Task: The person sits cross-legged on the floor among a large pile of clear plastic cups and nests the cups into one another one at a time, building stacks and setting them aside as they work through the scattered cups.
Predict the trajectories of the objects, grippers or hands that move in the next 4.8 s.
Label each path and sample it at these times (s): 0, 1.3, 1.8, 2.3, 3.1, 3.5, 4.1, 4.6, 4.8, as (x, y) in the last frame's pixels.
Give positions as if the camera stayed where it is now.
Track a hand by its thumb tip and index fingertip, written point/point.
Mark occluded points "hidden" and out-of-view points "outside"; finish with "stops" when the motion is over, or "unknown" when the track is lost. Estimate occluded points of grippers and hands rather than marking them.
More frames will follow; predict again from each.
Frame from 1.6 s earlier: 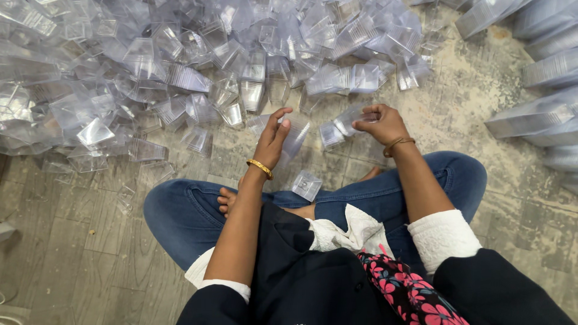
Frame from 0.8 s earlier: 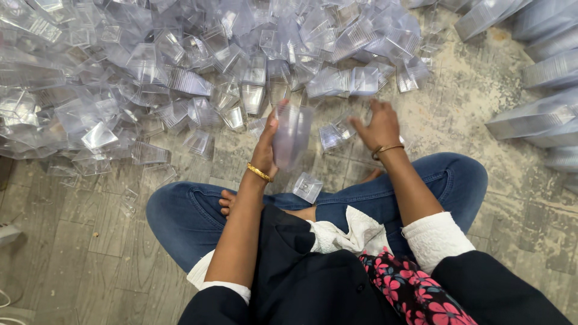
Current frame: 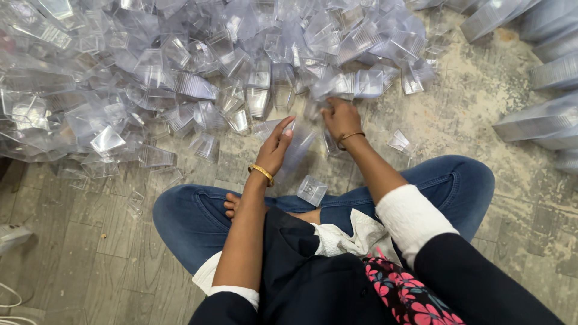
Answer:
stack of clear plastic cups: (296, 149) (297, 148) (518, 111) (534, 113) stops
stack of clear plastic cups: hidden hidden hidden hidden (279, 140) (310, 151) (298, 151) (310, 175) (299, 155)
short stack of clear cups: (368, 83) (368, 83) (368, 83) (368, 83) (368, 83) (368, 83) (369, 122) (320, 166) hidden
left hand: (290, 133)/(291, 119) (275, 123)/(294, 111) (244, 133)/(237, 130) (270, 136)/(262, 132) (279, 132)/(276, 126) (303, 136)/(310, 128) (290, 132)/(293, 131) (313, 152)/(319, 135) (292, 133)/(302, 126)
right hand: (318, 108)/(322, 98) (301, 178)/(305, 120) (511, 91)/(518, 98) (402, 145)/(413, 129) (331, 151)/(325, 138) (326, 133)/(319, 119) (371, 137)/(378, 107) (330, 183)/(321, 147) (342, 106)/(342, 96)

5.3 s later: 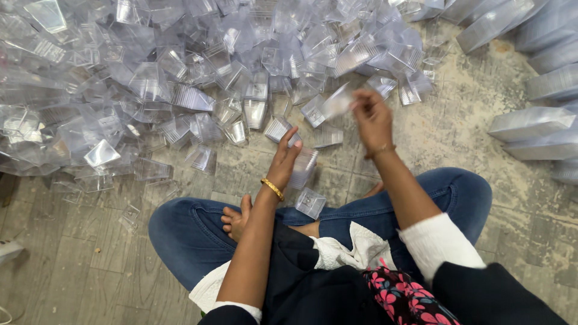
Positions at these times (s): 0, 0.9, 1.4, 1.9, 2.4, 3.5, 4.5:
stack of clear plastic cups: (303, 168) (307, 166) (305, 166) (310, 169) (304, 166) (295, 167) (311, 159)
short stack of clear cups: hidden hidden (331, 118) (335, 133) hidden hidden hidden
short stack of clear cups: hidden (306, 92) (306, 92) (306, 92) (306, 92) (301, 95) (321, 137)
left hand: (297, 145)/(296, 132) (302, 142)/(309, 133) (296, 142)/(301, 139) (305, 148)/(305, 138) (298, 146)/(296, 135) (278, 139)/(289, 132) (308, 149)/(305, 129)
right hand: (351, 103)/(351, 93) (373, 127)/(362, 119) (340, 108)/(341, 107) (340, 125)/(335, 121) (351, 102)/(350, 95) (303, 99)/(293, 82) (329, 133)/(337, 140)

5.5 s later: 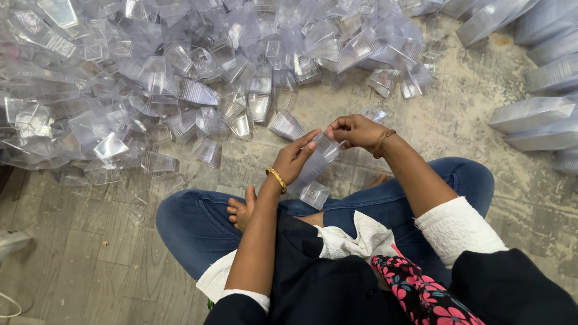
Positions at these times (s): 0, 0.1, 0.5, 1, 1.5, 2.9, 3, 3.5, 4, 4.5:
stack of clear plastic cups: (316, 159) (318, 159) (301, 158) (293, 154) (300, 158) (539, 87) (534, 85) stops
clear plastic cup: (329, 146) (331, 147) (349, 138) (331, 143) (331, 143) (331, 143) (331, 143) (331, 143) hidden hidden
short stack of clear cups: (286, 125) (286, 125) (286, 125) (286, 125) (286, 125) (286, 125) (286, 125) (286, 125) (281, 130) (275, 121)
long stack of clear cups: (357, 51) (357, 51) (357, 51) (357, 51) (357, 51) (357, 51) (357, 51) (348, 68) (339, 90) (339, 90)
left hand: (315, 146)/(319, 132) (317, 146)/(321, 131) (295, 128)/(297, 111) (274, 124)/(290, 113) (285, 126)/(302, 118) (273, 138)/(282, 134) (274, 140)/(283, 136) (275, 138)/(283, 134) (280, 135)/(282, 140) (305, 147)/(298, 142)
right hand: (331, 133)/(328, 136) (331, 138)/(330, 137) (359, 124)/(359, 122) (349, 145)/(346, 140) (334, 120)/(321, 112) (481, 90)/(493, 99) (458, 72)/(457, 71) (373, 73)/(382, 57) (379, 125)/(385, 110) (382, 127)/(396, 116)

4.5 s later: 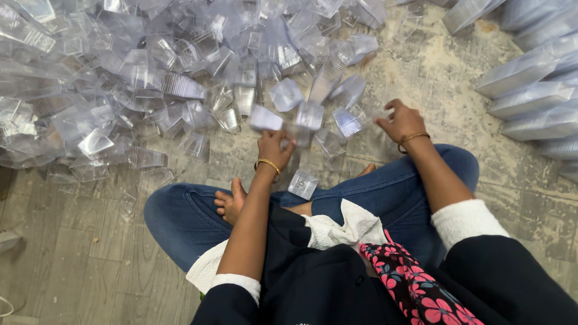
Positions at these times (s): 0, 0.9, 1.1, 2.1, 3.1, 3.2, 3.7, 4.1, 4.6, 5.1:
stack of clear plastic cups: (296, 137) (296, 154) (287, 149) (292, 135) (302, 150) (297, 138) (287, 135) (273, 126) (276, 136) (275, 138)
left hand: (297, 141)/(291, 135) (298, 135)/(302, 140) (279, 124)/(290, 136) (277, 125)/(281, 129) (299, 138)/(294, 113) (297, 142)/(288, 110) (278, 129)/(280, 117) (259, 122)/(260, 107) (248, 119)/(271, 117) (259, 118)/(280, 120)
right hand: (373, 119)/(387, 107) (339, 144)/(324, 134) (362, 130)/(349, 123) (289, 145)/(303, 120) (324, 110)/(335, 89) (309, 122)/(313, 105) (294, 158)/(314, 114) (308, 155)/(315, 130) (326, 160)/(327, 151) (379, 130)/(383, 114)

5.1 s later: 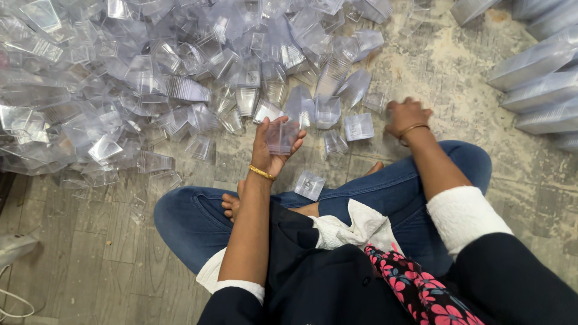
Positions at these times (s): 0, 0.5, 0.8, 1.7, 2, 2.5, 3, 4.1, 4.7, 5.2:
stack of clear plastic cups: (281, 137) (297, 146) (295, 149) (287, 153) (297, 138) (306, 154) (291, 149) (302, 154) (298, 148) (300, 149)
short stack of clear cups: (355, 88) (355, 88) (355, 88) (355, 88) (355, 88) (355, 88) (355, 88) (355, 88) (362, 93) (346, 107)
short stack of clear cups: (328, 112) (328, 112) (329, 113) (321, 122) (308, 127) hidden hidden hidden hidden hidden
left hand: (264, 118)/(285, 120) (289, 128)/(296, 120) (282, 125)/(290, 129) (286, 126)/(298, 127) (290, 130)/(293, 127) (308, 143)/(311, 125) (287, 130)/(287, 128) (304, 138)/(308, 127) (293, 131)/(297, 122) (297, 132)/(303, 115)
right hand: (387, 126)/(390, 109) (311, 129)/(305, 132) (330, 129)/(329, 95) (325, 143)/(323, 105) (316, 152)/(309, 103) (319, 153)/(314, 130) (342, 131)/(342, 125) (335, 131)/(341, 108) (373, 83)/(375, 78) (363, 96)/(355, 102)

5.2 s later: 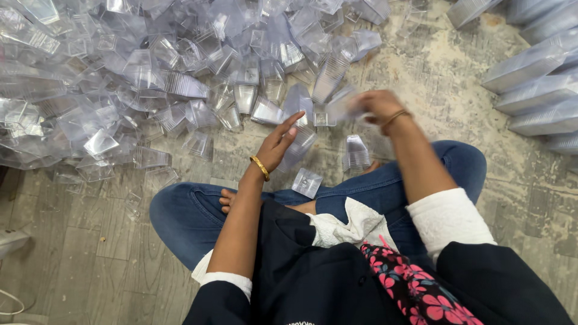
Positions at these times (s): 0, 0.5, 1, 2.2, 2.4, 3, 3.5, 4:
stack of clear plastic cups: (297, 148) (285, 135) (285, 142) (289, 127) (294, 142) (421, 87) (518, 67) (520, 70)
short stack of clear cups: (266, 112) (266, 112) (266, 112) (266, 112) (266, 112) (266, 112) (269, 114) (278, 106)
short stack of clear cups: (356, 153) (351, 155) (348, 131) hidden hidden hidden hidden hidden
left hand: (295, 131)/(301, 115) (275, 117)/(279, 102) (276, 119)/(279, 110) (259, 112)/(259, 94) (261, 114)/(287, 98) (242, 121)/(254, 114) (267, 125)/(247, 118) (275, 124)/(259, 112)
right hand: (360, 97)/(352, 103) (355, 161)/(349, 146) (359, 111)/(359, 111) (299, 174)/(310, 130) (297, 187)/(308, 120) (452, 77)/(427, 75) (534, 48)/(517, 56) (332, 147)/(336, 140)

